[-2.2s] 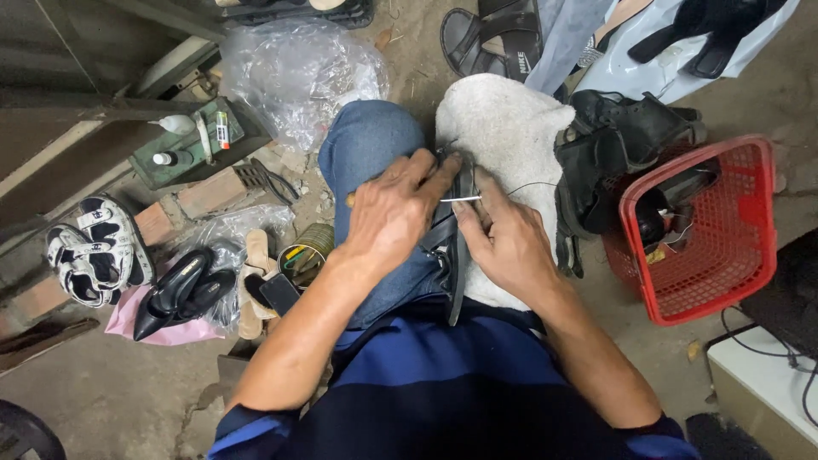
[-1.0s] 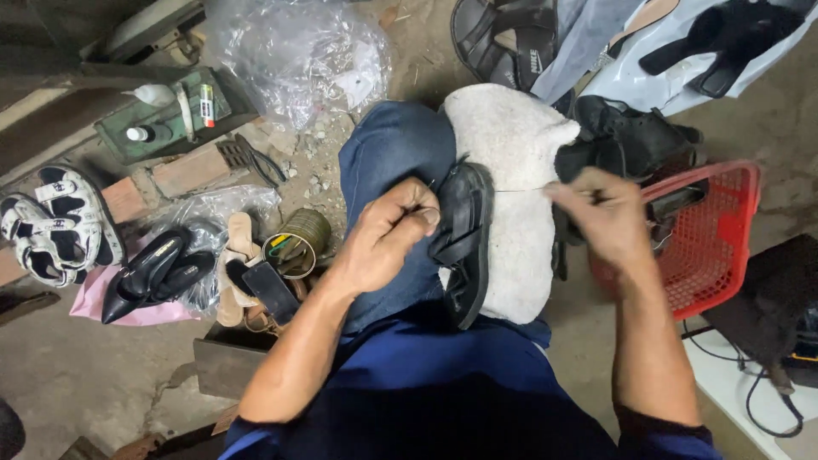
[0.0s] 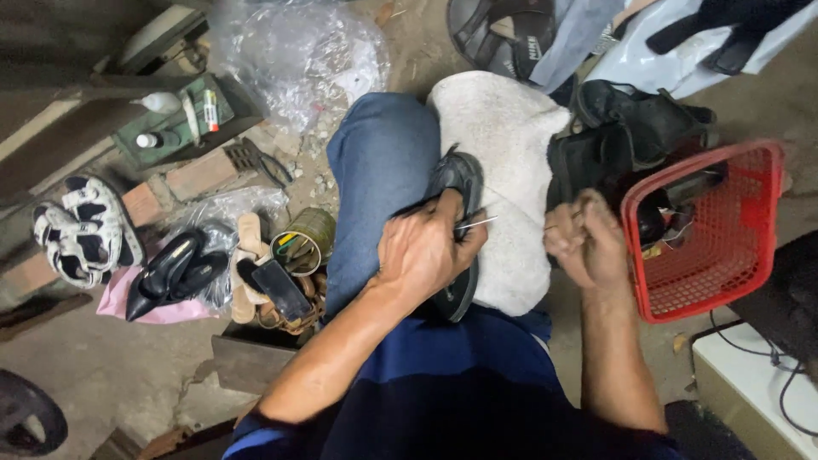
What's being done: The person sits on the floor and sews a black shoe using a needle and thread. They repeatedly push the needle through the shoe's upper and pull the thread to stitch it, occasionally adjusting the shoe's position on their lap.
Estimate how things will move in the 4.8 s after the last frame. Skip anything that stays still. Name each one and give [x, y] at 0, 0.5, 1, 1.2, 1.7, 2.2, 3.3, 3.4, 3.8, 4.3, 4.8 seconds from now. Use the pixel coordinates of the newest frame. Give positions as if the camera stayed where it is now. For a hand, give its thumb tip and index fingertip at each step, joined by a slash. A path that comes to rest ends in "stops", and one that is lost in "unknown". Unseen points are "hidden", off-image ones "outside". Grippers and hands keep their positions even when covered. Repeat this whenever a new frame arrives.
black leather sandal: [458, 238] [451, 244] [576, 263] [584, 260] [578, 261] [601, 253] [598, 262] [573, 267] [561, 248] [545, 248] [562, 244]
sewing awl needle: [463, 226] [450, 232] [435, 214] [429, 207] [412, 186] [502, 235] [522, 212] [522, 208] hidden hidden hidden
thin black thread: [514, 210] [494, 198] [493, 178] [492, 170] [491, 151] stops
left hand: [481, 224]/[452, 223] [462, 238]/[444, 232] [523, 247]/[532, 224] [524, 252]/[534, 236] [404, 213]/[409, 191] [494, 264]/[524, 229] [492, 246]/[519, 210] [486, 244]/[514, 208] [479, 212]/[528, 184] [478, 204]/[523, 176] [478, 199]/[531, 175]
right hand: [589, 203]/[583, 220] [509, 267]/[519, 247] [567, 285]/[572, 278] [572, 283]/[574, 275] [583, 300]/[585, 283] [595, 270]/[604, 249] [581, 277]/[591, 229] [537, 283]/[565, 231] [565, 260]/[572, 226] [515, 295]/[568, 205] [574, 260]/[586, 195]

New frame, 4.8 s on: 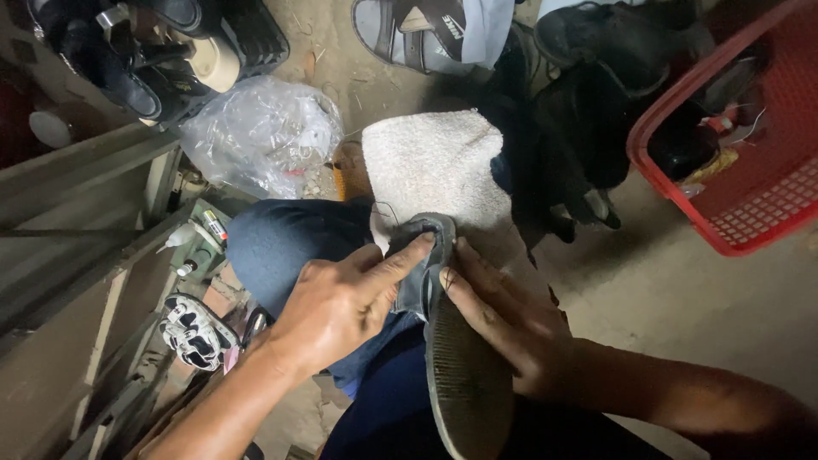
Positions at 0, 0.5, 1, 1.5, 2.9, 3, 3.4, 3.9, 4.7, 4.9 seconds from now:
black leather sandal: [450, 330] [445, 335] [364, 368] [380, 376] [385, 340] [385, 340] [378, 331] [374, 334] [389, 317] [394, 312]
sewing awl needle: hidden hidden hidden [342, 338] hidden hidden [336, 295] [275, 330] [346, 290] [347, 287]
thin black thread: [385, 211] [385, 211] [385, 211] hidden hidden hidden hidden [332, 294] [414, 259] [471, 234]
left hand: [386, 282]/[423, 243] [392, 271]/[426, 240] [359, 286]/[371, 271] [334, 347]/[347, 330] [369, 306]/[364, 299] [377, 301]/[368, 292] [360, 300]/[326, 304] [305, 340]/[276, 337] [372, 298]/[345, 294] [366, 294]/[340, 294]
right hand: [458, 351]/[449, 280] [454, 334]/[442, 286] [376, 379]/[348, 341] [619, 240]/[652, 206] [417, 316]/[371, 280] [418, 310]/[362, 281] [404, 291]/[349, 274] [387, 293]/[359, 282] [422, 263]/[434, 288] [527, 220]/[554, 237]

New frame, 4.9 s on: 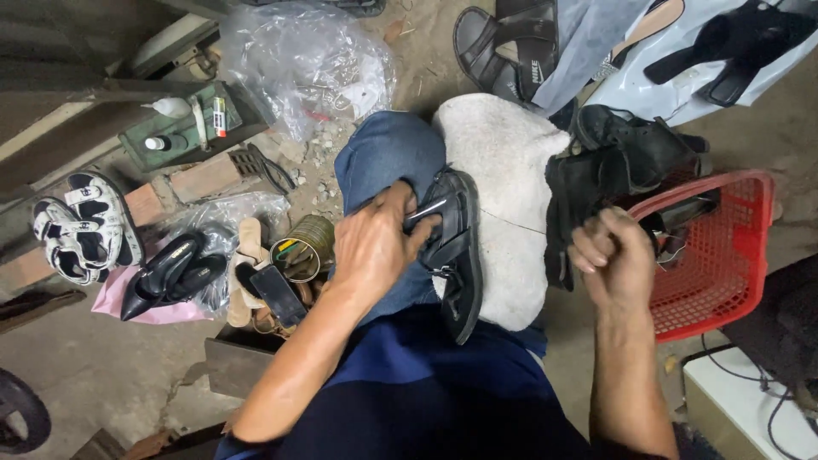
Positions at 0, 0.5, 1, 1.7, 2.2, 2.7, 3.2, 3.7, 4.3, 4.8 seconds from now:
black leather sandal: [456, 253] [452, 263] [444, 261] [454, 269] [454, 267] [455, 268] [458, 267] [466, 270] [453, 259] [446, 246]
sewing awl needle: [419, 213] [424, 243] [433, 268] [439, 228] [421, 238] [439, 248] [430, 260] [462, 243] [379, 239] hidden
thin black thread: [518, 225] [490, 220] hidden hidden hidden hidden hidden hidden [425, 240] [483, 201]
left hand: [435, 227]/[409, 217] [425, 229]/[430, 223] [432, 257]/[420, 264] [437, 206]/[445, 207] [412, 233]/[415, 230] [442, 234]/[440, 237] [450, 245]/[425, 262] [459, 212]/[475, 198] [411, 241]/[411, 240] [424, 211]/[420, 209]
right hand: [604, 218]/[616, 241] [480, 239]/[488, 215] [455, 223]/[468, 228] [467, 236]/[481, 253] [471, 236]/[485, 259] [472, 234]/[485, 260] [475, 233]/[486, 260] [478, 232]/[497, 264] [469, 232]/[483, 256] [575, 188]/[557, 213]

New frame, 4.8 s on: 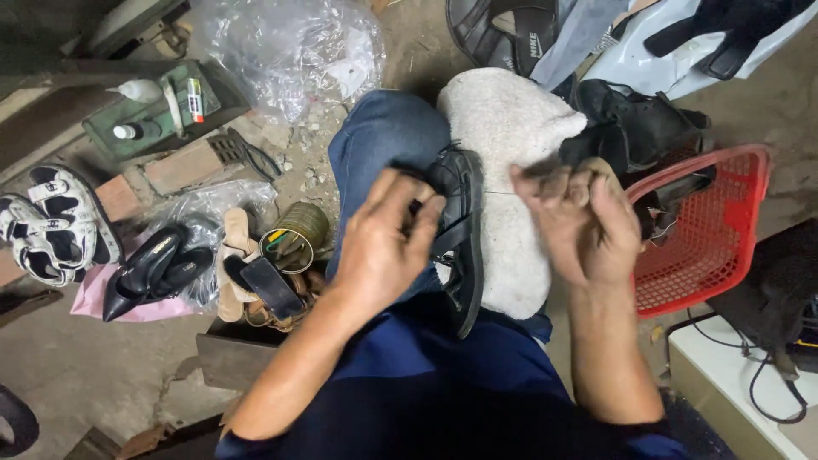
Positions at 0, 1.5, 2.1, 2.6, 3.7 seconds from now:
black leather sandal: [460, 240] [470, 250] [563, 246] [561, 240] [589, 245]
sewing awl needle: hidden [453, 253] [433, 233] [413, 215] [530, 222]
thin black thread: [501, 193] [534, 210] [492, 177] stops
left hand: [435, 204]/[431, 202] [476, 258]/[471, 249] [508, 276]/[525, 237] [417, 226]/[424, 214] [498, 258]/[532, 224]
right hand: [599, 176]/[579, 203] [582, 239]/[596, 253] [578, 270]/[580, 250] [570, 263]/[590, 249] [590, 255]/[606, 229]

